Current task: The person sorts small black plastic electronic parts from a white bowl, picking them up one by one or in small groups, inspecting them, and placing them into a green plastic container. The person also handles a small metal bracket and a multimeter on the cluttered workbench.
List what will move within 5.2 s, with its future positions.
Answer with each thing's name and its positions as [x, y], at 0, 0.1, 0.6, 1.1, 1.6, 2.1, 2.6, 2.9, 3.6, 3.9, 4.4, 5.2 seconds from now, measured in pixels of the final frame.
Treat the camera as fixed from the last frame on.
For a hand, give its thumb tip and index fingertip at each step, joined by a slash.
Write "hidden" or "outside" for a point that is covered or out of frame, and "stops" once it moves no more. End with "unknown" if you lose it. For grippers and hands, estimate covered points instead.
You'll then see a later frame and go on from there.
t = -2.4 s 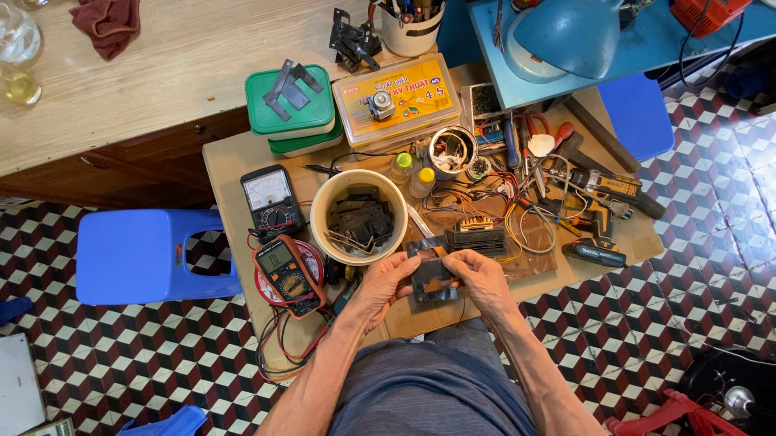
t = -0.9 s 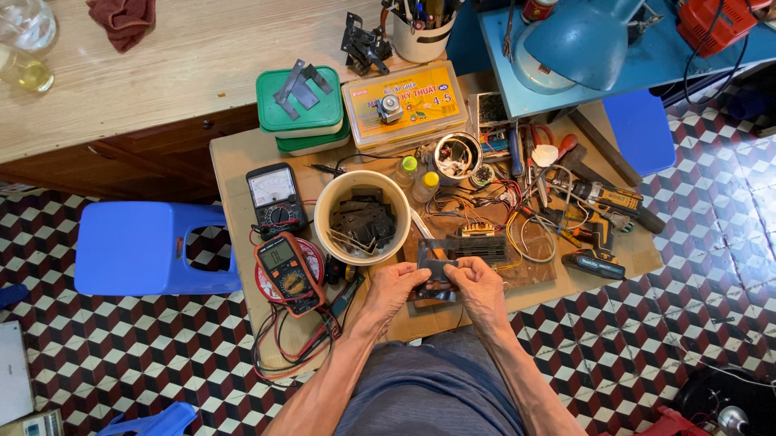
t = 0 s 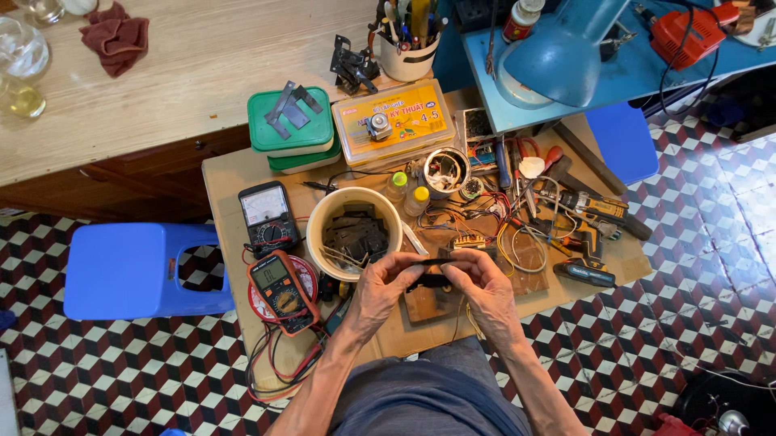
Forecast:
black E-shaped metal lamination plates: [430, 270] [433, 273] [443, 277] [444, 275] [448, 284] [493, 283] [550, 277] [556, 264] [518, 224] [507, 221] [483, 221] [448, 233]
left hand: [417, 270]/[424, 263] [419, 272]/[427, 265] [434, 273]/[441, 266] [439, 264]/[442, 254] [427, 259]/[437, 258] [499, 250]/[505, 250] [580, 241]/[586, 247] [580, 226]/[583, 230] [526, 263]/[526, 254] [513, 260]/[514, 252] [486, 253]/[488, 253] [447, 264]/[451, 268]
right hand: [451, 271]/[451, 255] [452, 270]/[452, 254] [457, 276]/[449, 262] [455, 271]/[456, 258] [464, 268]/[460, 261] [543, 264]/[533, 259] [610, 255]/[599, 249] [629, 251]/[611, 246] [563, 262]/[545, 261] [545, 263]/[529, 262] [518, 258]/[504, 260] [477, 260]/[464, 263]

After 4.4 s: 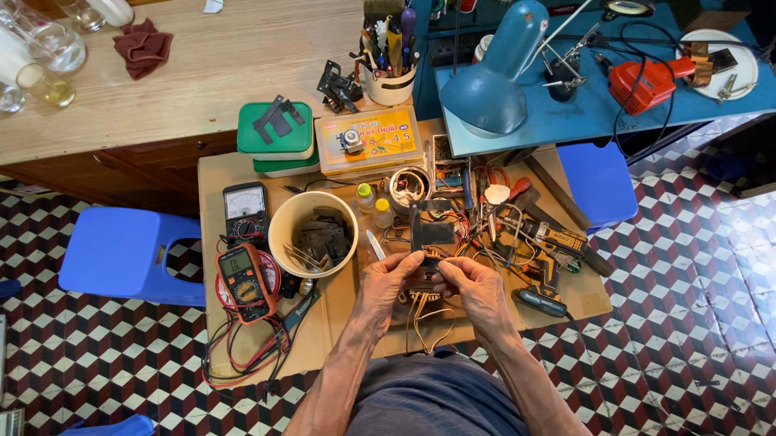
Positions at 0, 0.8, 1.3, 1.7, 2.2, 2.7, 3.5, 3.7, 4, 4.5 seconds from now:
black E-shaped metal lamination plates: [432, 234] [394, 241] [307, 176] [286, 128] [287, 77] stops
thin grey metal strip: [268, 111] [268, 111] [268, 111] [268, 111] [267, 127] [262, 123] hidden hidden hidden hidden
left hand: [417, 256]/[423, 259] [382, 262]/[389, 268] [252, 186]/[263, 188] [248, 132]/[229, 121] [249, 129]/[237, 124] [240, 123]/[233, 120] [260, 218]/[264, 209] [251, 205]/[256, 197] [291, 263]/[291, 264] [298, 255]/[292, 259]
right hand: [445, 265]/[436, 267] [417, 266]/[408, 269] [334, 203]/[329, 206] [312, 149]/[311, 154] [311, 108]/[314, 113] [318, 175]/[322, 181] [339, 247]/[340, 249] [346, 256]/[346, 257] [351, 262]/[352, 262] [356, 266]/[357, 265]

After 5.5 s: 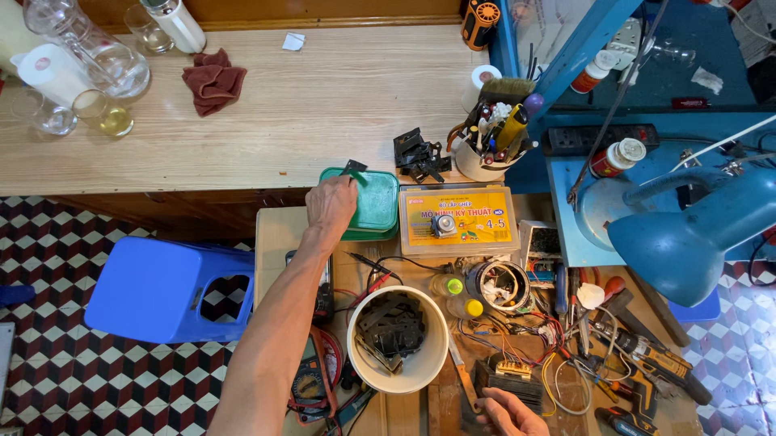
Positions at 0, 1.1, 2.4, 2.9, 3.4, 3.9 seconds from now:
grey E-shaped metal plate with dark strip: [350, 172] [476, 403] [464, 327] [458, 329] stops
left hand: [357, 185]/[345, 186] [476, 406]/[473, 391] [473, 375]/[472, 361] [471, 379]/[469, 365] [476, 388]/[471, 369] [471, 382]/[469, 361]
right hand: [492, 402]/[489, 393] [508, 402]/[490, 392] [501, 359]/[494, 364] [495, 357]/[490, 364] [494, 354]/[496, 367] [509, 361]/[497, 366]

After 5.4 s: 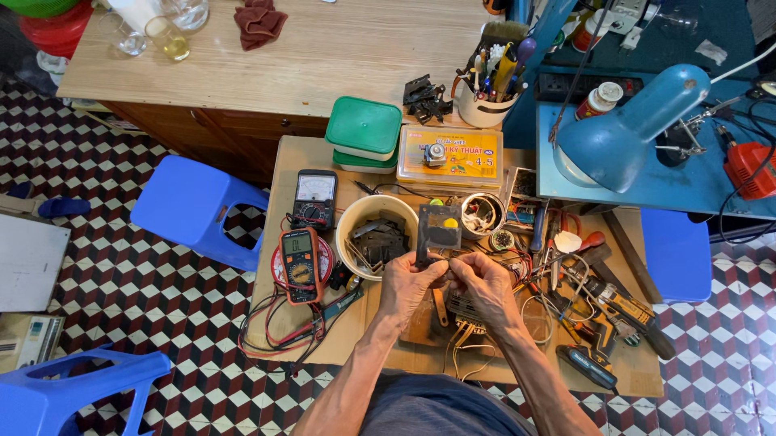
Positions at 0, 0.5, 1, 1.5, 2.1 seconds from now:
grey E-shaped metal plate with dark strip: [439, 235] [444, 237] [444, 257] [435, 261] [444, 260]
left hand: [442, 264]/[443, 261] [419, 257]/[423, 254] [428, 262]/[424, 255] [425, 259]/[425, 252] [411, 245]/[425, 246]
right hand: [456, 263]/[450, 266] [460, 264]/[456, 268] [467, 257]/[474, 237] [444, 262]/[442, 252] [494, 232]/[484, 237]

